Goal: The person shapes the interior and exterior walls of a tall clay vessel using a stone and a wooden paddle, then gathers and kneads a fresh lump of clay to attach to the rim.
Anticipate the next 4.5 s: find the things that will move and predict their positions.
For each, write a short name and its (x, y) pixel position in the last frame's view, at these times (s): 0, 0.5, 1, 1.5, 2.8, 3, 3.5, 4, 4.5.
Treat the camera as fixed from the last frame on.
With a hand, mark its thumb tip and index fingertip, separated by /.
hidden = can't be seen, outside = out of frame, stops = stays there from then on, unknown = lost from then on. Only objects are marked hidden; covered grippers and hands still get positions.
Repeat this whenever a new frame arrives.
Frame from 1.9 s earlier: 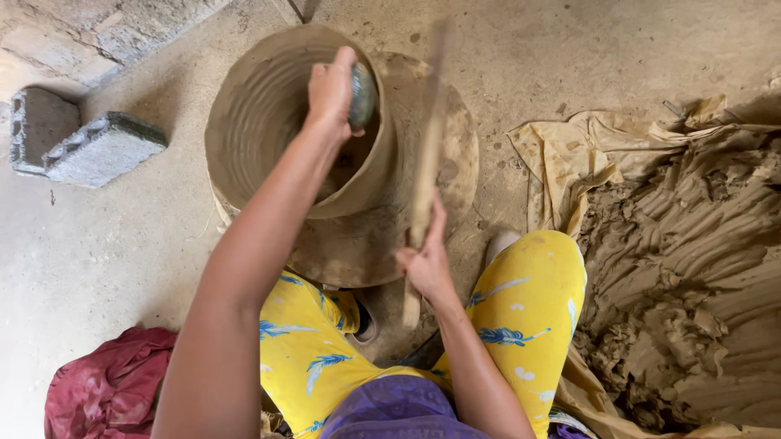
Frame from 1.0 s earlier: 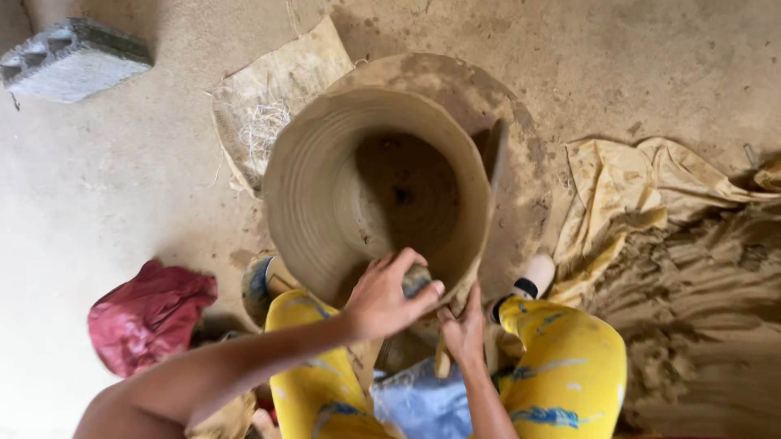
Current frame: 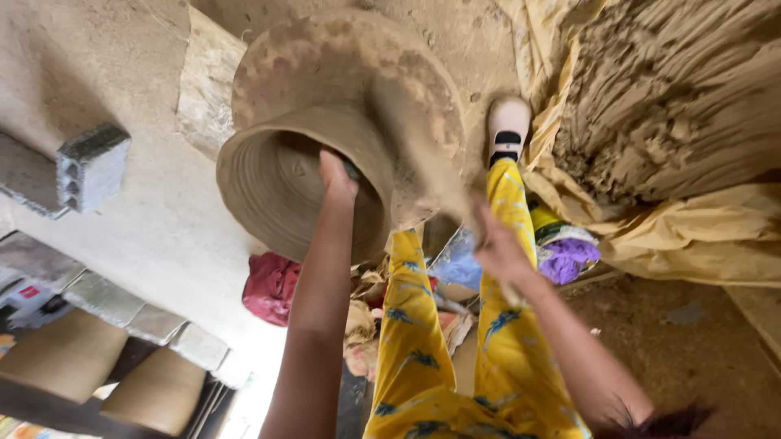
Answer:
smooth grey-green stone: (350, 171) (338, 179) (347, 178) (352, 179) (365, 171) (355, 168) (341, 172) (334, 161) (360, 172)
long wooden paddle: (439, 183) (500, 145) (590, 123) (533, 155) (480, 193) (515, 134) (578, 102) (621, 96) (472, 183)
tall clay vessel: (307, 185) (309, 195) (322, 201) (326, 201) (325, 192) (321, 185) (322, 189) (320, 179) (317, 187)
round pottery turntable: (348, 122) (351, 130) (360, 130) (364, 136) (361, 123) (359, 118) (362, 123) (358, 117) (358, 126)
left hand: (322, 139)/(338, 137) (314, 155)/(331, 148) (323, 154)/(340, 149) (328, 155)/(343, 146) (328, 150)/(345, 139) (325, 147)/(340, 139) (316, 146)/(330, 137) (313, 142)/(330, 132) (327, 147)/(340, 139)
right hand: (478, 243)/(475, 180) (492, 217)/(510, 162) (501, 209)/(546, 159) (494, 218)/(541, 169) (496, 211)/(528, 160) (513, 204)/(526, 152) (526, 175)/(577, 136) (498, 190)/(535, 137) (479, 222)/(491, 177)

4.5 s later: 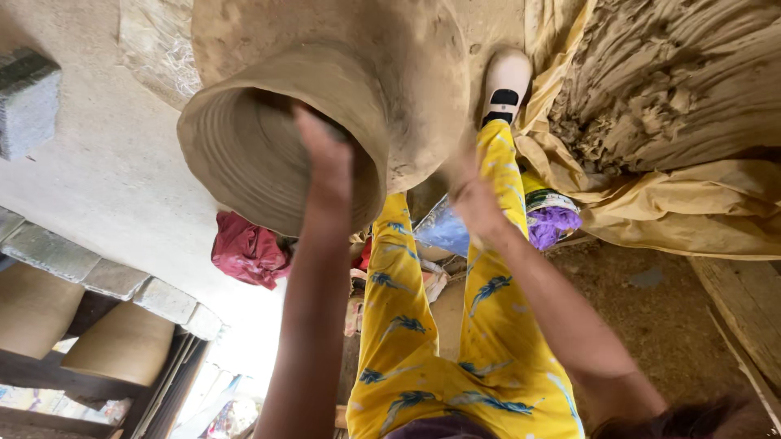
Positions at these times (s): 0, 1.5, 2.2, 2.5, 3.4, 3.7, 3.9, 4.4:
smooth grey-green stone: (332, 129) (314, 131) (332, 138) (310, 124) (323, 121) (292, 117) (324, 121) (327, 114)
long wooden paddle: (454, 146) (496, 82) (408, 156) (488, 100) (396, 144) (555, 66) (406, 135) (475, 110)
tall clay vessel: (284, 144) (273, 151) (285, 157) (285, 141) (282, 147) (284, 131) (272, 140) (281, 125)
round pottery turntable: (330, 76) (315, 78) (322, 84) (320, 72) (312, 77) (318, 64) (306, 71) (323, 65)
left hand: (294, 99)/(309, 89) (284, 99)/(298, 90) (294, 101)/(309, 98) (281, 101)/(299, 98) (280, 97)/(294, 91) (268, 94)/(284, 99) (294, 89)/(305, 89) (287, 89)/(297, 91)
right hand: (459, 187)/(474, 140) (482, 172)/(509, 108) (463, 198)/(467, 127) (460, 182)/(478, 125) (456, 187)/(452, 134) (472, 163)/(507, 101) (469, 194)/(458, 124) (471, 183)/(486, 116)

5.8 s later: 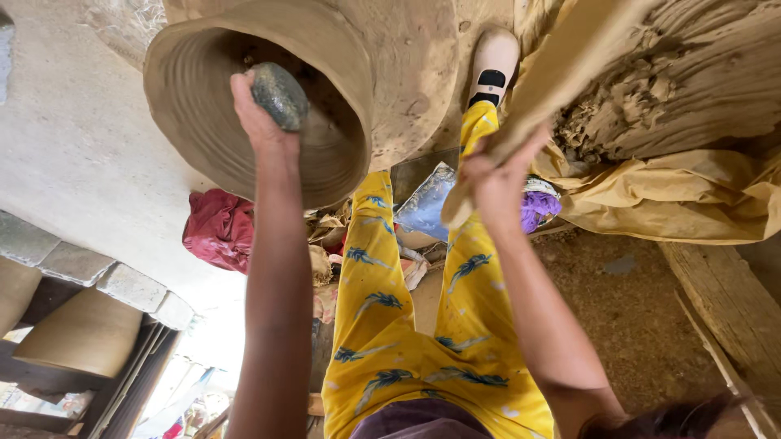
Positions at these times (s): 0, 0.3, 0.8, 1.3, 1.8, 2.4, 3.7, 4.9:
smooth grey-green stone: (278, 95) (302, 102) (286, 91) (326, 91) (288, 102) (288, 78) (295, 97) (289, 102)
long wooden paddle: (555, 79) (493, 85) (546, 83) (420, 144) (554, 88) (521, 111) (531, 99) (567, 89)
round pottery turntable: (310, 49) (308, 54) (316, 45) (314, 44) (301, 33) (304, 26) (302, 33) (317, 46)
left hand: (266, 68)/(273, 71) (275, 71)/(281, 72) (271, 66)/(280, 67) (285, 62)/(293, 62) (257, 72)/(280, 65) (266, 45)/(269, 46) (281, 73)/(287, 75) (268, 77)/(276, 73)
right hand: (463, 172)/(518, 116) (468, 183)/(502, 118) (455, 182)/(510, 130) (432, 204)/(464, 144) (476, 195)/(530, 147) (444, 210)/(498, 141) (450, 186)/(508, 121) (484, 169)/(550, 112)

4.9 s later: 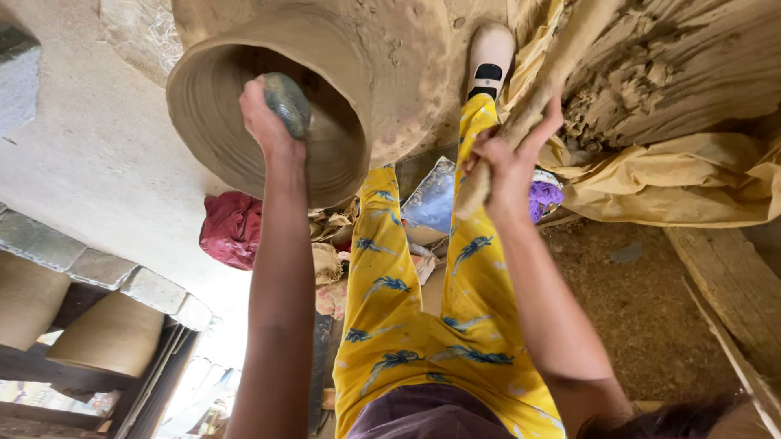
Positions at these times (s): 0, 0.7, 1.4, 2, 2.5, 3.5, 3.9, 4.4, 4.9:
smooth grey-green stone: (287, 105) (329, 107) (336, 103) (299, 95) (286, 89) (316, 93) (317, 96) (298, 90) (306, 86)
long wooden paddle: (547, 79) (447, 112) (390, 130) (509, 81) (483, 96) (413, 102) (414, 99) (470, 81) (413, 111)
tall clay vessel: (270, 112) (271, 113) (269, 115) (262, 103) (252, 99) (252, 92) (252, 96) (251, 93) (256, 97)
round pottery turntable: (311, 51) (315, 60) (313, 60) (310, 55) (299, 49) (298, 39) (293, 33) stops
left hand: (266, 82)/(273, 78) (298, 79)/(299, 78) (305, 69)/(305, 67) (275, 71)/(281, 68) (270, 62)/(279, 63) (284, 60)/(289, 60) (281, 62)/(287, 62) (272, 63)/(284, 66) (273, 60)/(285, 60)
right hand: (473, 159)/(533, 103) (453, 198)/(472, 134) (430, 212)/(447, 142) (465, 173)/(506, 114) (428, 183)/(472, 111) (434, 193)/(443, 111) (432, 192)/(448, 97) (433, 173)/(465, 97) (423, 182)/(442, 97)

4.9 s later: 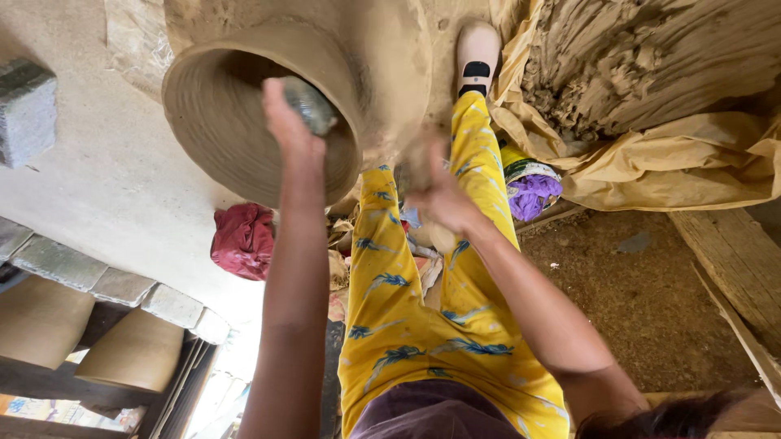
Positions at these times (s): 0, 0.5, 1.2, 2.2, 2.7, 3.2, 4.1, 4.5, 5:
smooth grey-green stone: (309, 105) (314, 117) (318, 103) (304, 104) (311, 99) (317, 107) (284, 68) (327, 123) (288, 294)
long wooden paddle: (409, 122) (377, 129) (373, 127) (447, 96) (393, 111) (380, 116) (405, 89) outside (407, 97)
tall clay vessel: (262, 117) (256, 124) (262, 119) (255, 110) (258, 116) (248, 118) (242, 110) (258, 135) (258, 135)
round pottery turntable: (298, 54) (292, 57) (303, 58) (302, 53) (308, 59) (299, 64) (315, 61) (331, 73) (331, 73)
left hand: (277, 81)/(288, 81) (285, 81)/(294, 82) (285, 79)/(295, 80) (281, 77)/(291, 78) (283, 79)/(293, 80) (289, 81)/(295, 87) (267, 31)/(278, 47) (364, 117)/(346, 84) (128, 170)/(82, 160)
right hand: (421, 189)/(437, 108) (416, 200)/(412, 123) (417, 196)/(417, 105) (435, 180)/(452, 97) (411, 200)/(412, 110) (424, 207)/(413, 125) (456, 190)/(436, 98) (477, 106)/(492, 23) (444, 183)/(452, 113)

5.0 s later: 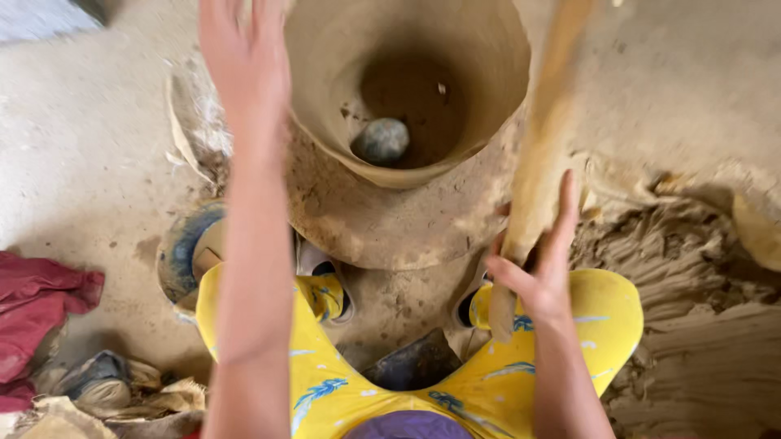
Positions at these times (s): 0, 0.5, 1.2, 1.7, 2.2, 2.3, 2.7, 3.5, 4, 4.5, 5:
long wooden paddle: (539, 152) (452, 192) (476, 183) (472, 181) (480, 180) (483, 182) (481, 180) (470, 188) stops
tall clay vessel: (405, 79) (428, 62) (428, 80) (425, 68) (420, 75) (418, 80) (418, 77) (406, 73) (411, 70) (418, 71) (426, 66)
round pottery turntable: (400, 152) (407, 139) (411, 147) (412, 135) (412, 139) (412, 142) (414, 142) (406, 144) (407, 142) stops
left hand: outside (376, 106)/(316, 66) (359, 100)/(287, 97) (352, 105)/(290, 71) (305, 76)/(265, 73) (345, 105)/(290, 109) (378, 137)/(301, 108) (397, 139)/(314, 134) (393, 135)/(310, 109) (395, 134)/(314, 103) (308, 63)/(275, 61)
right hand: (498, 266)/(562, 190) (465, 299)/(483, 213) (483, 292)/(501, 201) (485, 291)/(500, 200) (489, 295)/(497, 208) (487, 286)/(508, 197) (494, 292)/(505, 201) (483, 293)/(497, 204) (485, 291)/(499, 201) (482, 288)/(501, 202) (479, 283)/(494, 199)

